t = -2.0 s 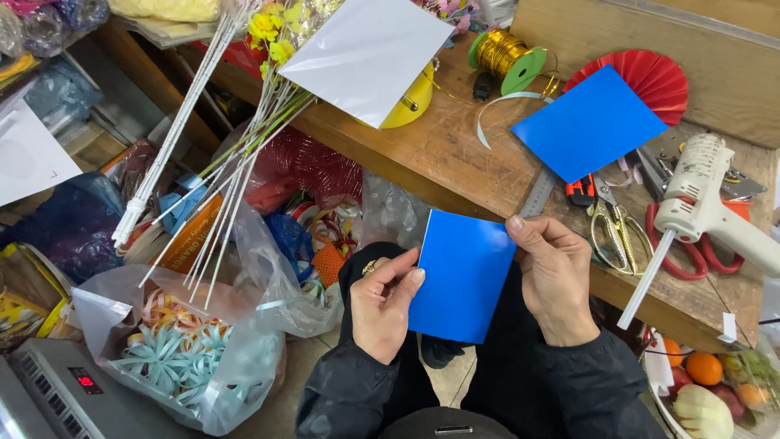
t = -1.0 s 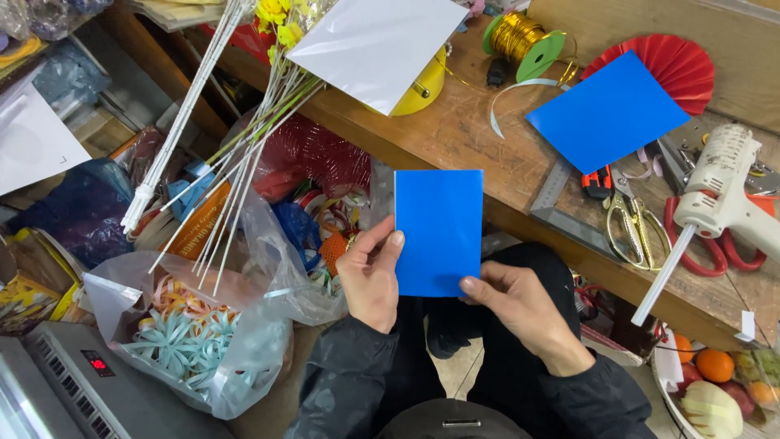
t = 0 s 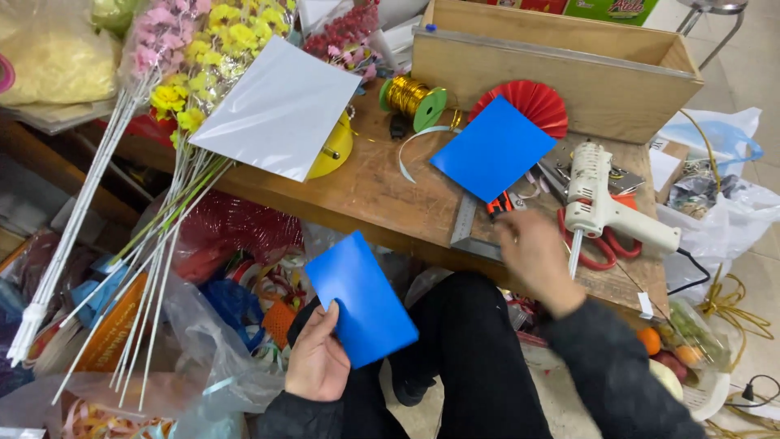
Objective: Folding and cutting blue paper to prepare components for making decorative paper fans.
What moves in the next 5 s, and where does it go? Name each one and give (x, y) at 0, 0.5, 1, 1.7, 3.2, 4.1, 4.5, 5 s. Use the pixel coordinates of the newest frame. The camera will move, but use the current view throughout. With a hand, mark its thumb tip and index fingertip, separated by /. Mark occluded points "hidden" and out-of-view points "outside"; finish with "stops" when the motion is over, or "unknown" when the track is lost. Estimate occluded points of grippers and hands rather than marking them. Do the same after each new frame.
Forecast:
small folded blue paper: (361, 299) (347, 300) (341, 303) (341, 307) (328, 304) (331, 302) (333, 299) (327, 299)
orange utility knife: (498, 202) (500, 197) (494, 332) (447, 326) (468, 347) (453, 408) (457, 399) (462, 406)
left hand: (328, 305)/(331, 307) (324, 304)/(341, 286) (327, 306)/(321, 290) (326, 311)/(328, 290) (314, 311)/(311, 293) (318, 310)/(316, 287) stops
right hand: (502, 228)/(498, 220) (494, 194)/(511, 176) (479, 357)/(476, 346) (439, 317)/(422, 319) (471, 343)/(444, 334) (451, 392)/(423, 363) (456, 385)/(427, 356) (461, 393)/(432, 362)

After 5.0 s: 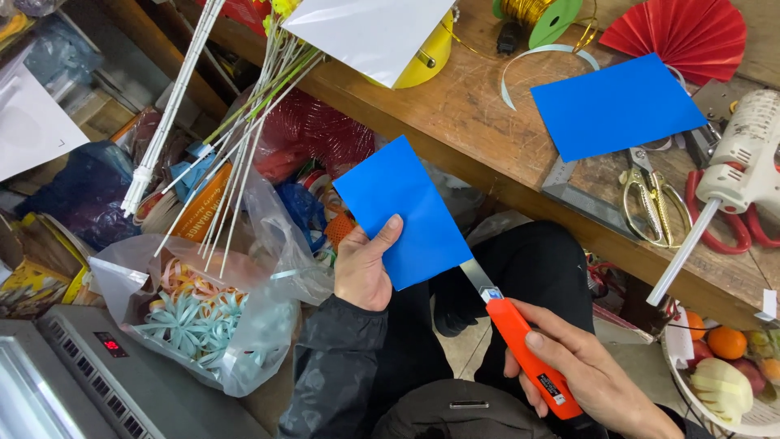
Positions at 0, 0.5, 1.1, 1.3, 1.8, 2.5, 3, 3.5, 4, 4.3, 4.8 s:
small folded blue paper: (402, 212) (414, 216) (420, 221) (424, 226) (422, 232) (424, 240) (432, 250) (425, 250) (423, 241) stops
orange utility knife: (528, 349) (531, 347) (534, 346) (530, 346) (535, 354) (540, 358) (538, 354) (551, 354) (554, 370) (556, 372) (554, 381)
left hand: (393, 220)/(392, 199) (403, 225)/(403, 200) (410, 231)/(411, 204) (416, 237)/(415, 207) (413, 240)/(414, 211) (416, 250)/(418, 216) (424, 257)/(428, 222) (414, 254)/(420, 222) (399, 232)/(411, 213) stops
right hand: (529, 337)/(499, 299) (533, 337)/(506, 298) (536, 335)/(512, 296) (531, 335)/(508, 296) (536, 345)/(511, 304) (542, 349)/(516, 309) (539, 342)/(511, 303) (557, 341)/(528, 302) (556, 357)/(527, 319) (560, 360)/(528, 321) (555, 371)/(523, 333)

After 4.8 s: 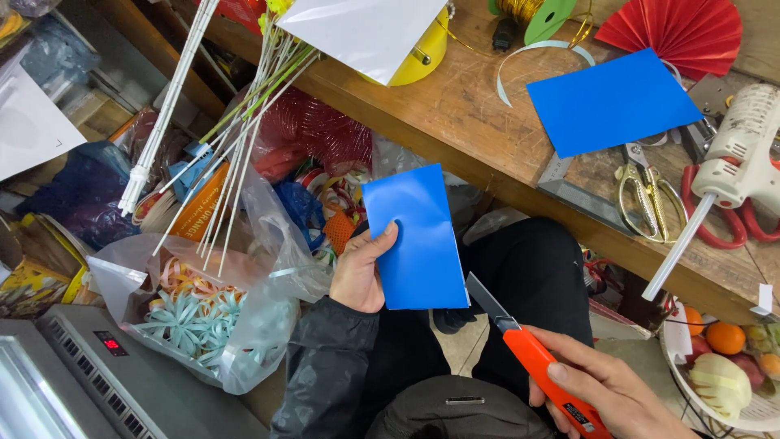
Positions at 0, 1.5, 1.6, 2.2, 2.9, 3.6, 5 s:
small folded blue paper: (414, 238) (443, 261) (443, 261) (446, 268) (451, 276) (451, 281) (483, 110)
orange utility knife: (548, 376) (547, 351) (547, 351) (548, 345) (545, 339) (557, 346) (612, 295)
left hand: (390, 227)/(406, 211) (422, 249)/(437, 228) (422, 249)/(437, 228) (428, 257)/(442, 241) (432, 263)/(446, 251) (436, 268)/(450, 256) (468, 80)/(433, 72)
right hand: (549, 365)/(518, 328) (551, 338)/(525, 298) (551, 338)/(525, 298) (550, 329)/(520, 291) (550, 325)/(521, 288) (559, 327)/(531, 289) (632, 305)/(616, 280)

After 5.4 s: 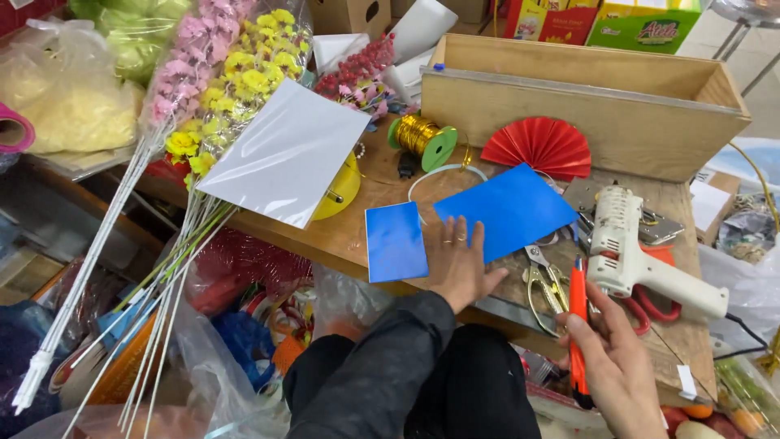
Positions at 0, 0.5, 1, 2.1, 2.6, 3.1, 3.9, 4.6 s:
blue paper sheet with white back: (507, 212) (500, 151) (471, 260) (427, 357) (436, 355) (441, 358) (441, 367) (426, 368)
orange utility knife: (579, 332) (568, 279) hidden (530, 279) stops
left hand: (506, 268)/(480, 225) (439, 188)/(438, 192) (376, 273)/(394, 267) (393, 366)/(405, 330) (392, 359)/(406, 335) (394, 360)/(410, 339) (386, 360)/(404, 341) (380, 356)/(393, 350)
right hand: (572, 322)/(586, 289) (552, 291)/(565, 255) (571, 268)/(536, 231) (438, 372)/(444, 330) (438, 365)/(448, 334) (440, 372)/(452, 340) (460, 367)/(466, 367) (429, 377)/(446, 395)

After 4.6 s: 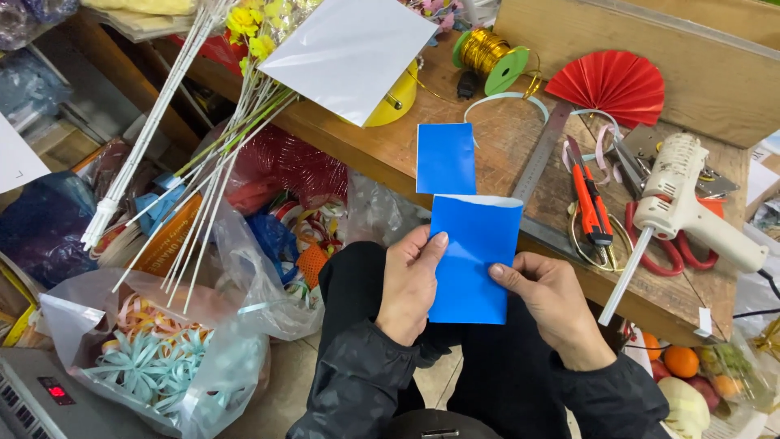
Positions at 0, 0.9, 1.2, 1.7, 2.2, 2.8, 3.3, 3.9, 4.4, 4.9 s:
blue paper sheet with white back: (473, 259) (451, 251) (444, 249) (469, 265) (475, 273) (476, 275) (486, 228) (501, 216) (496, 213) (503, 217)
left hand: (449, 226)/(461, 224) (432, 223)/(431, 213) (419, 227)/(420, 220) (456, 241)/(459, 227) (456, 243)/(464, 232) (460, 246)/(470, 239) (450, 243)/(449, 257) (446, 239)/(448, 237) (445, 239)/(443, 239) (436, 235)/(438, 237)
right hand: (482, 260)/(493, 279) (474, 279)/(480, 296) (476, 284)/(480, 293) (489, 235)/(495, 244) (513, 227)/(513, 244) (530, 225)/(521, 238) (487, 249)/(493, 268) (493, 262)/(486, 264) (466, 270)/(466, 281) (474, 283)/(468, 294)

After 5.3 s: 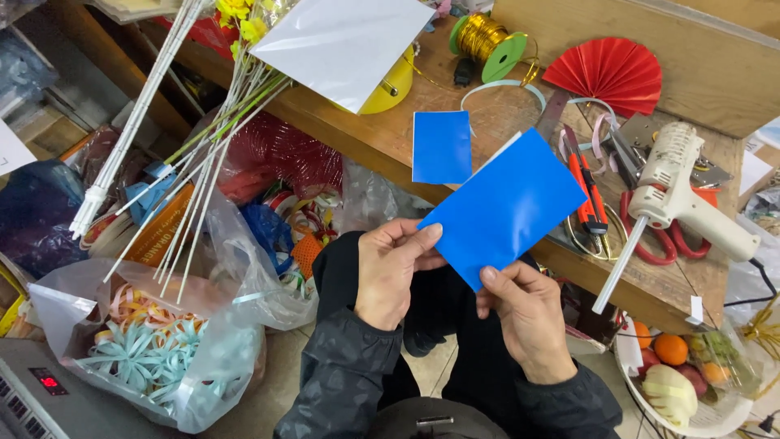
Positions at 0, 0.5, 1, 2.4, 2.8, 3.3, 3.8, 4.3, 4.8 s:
blue paper sheet with white back: (503, 209) (529, 197) (531, 196) (514, 220) (500, 237) (498, 239) (483, 229) (480, 229) (499, 218)
left hand: (438, 229)/(440, 232) (494, 269)/(482, 259) (488, 259)/(486, 254) (469, 284)/(464, 257) (446, 258)/(442, 274) (444, 255)/(444, 264) (430, 249)/(428, 263) (432, 251)/(434, 260) (476, 290)/(473, 279)
right hand: (488, 274)/(492, 292) (493, 258)/(491, 270) (496, 256)/(501, 271) (562, 229)/(551, 209) (546, 233)/(547, 219) (543, 231)/(544, 224) (448, 285)/(445, 296) (466, 274)/(468, 285) (505, 261)/(517, 282)

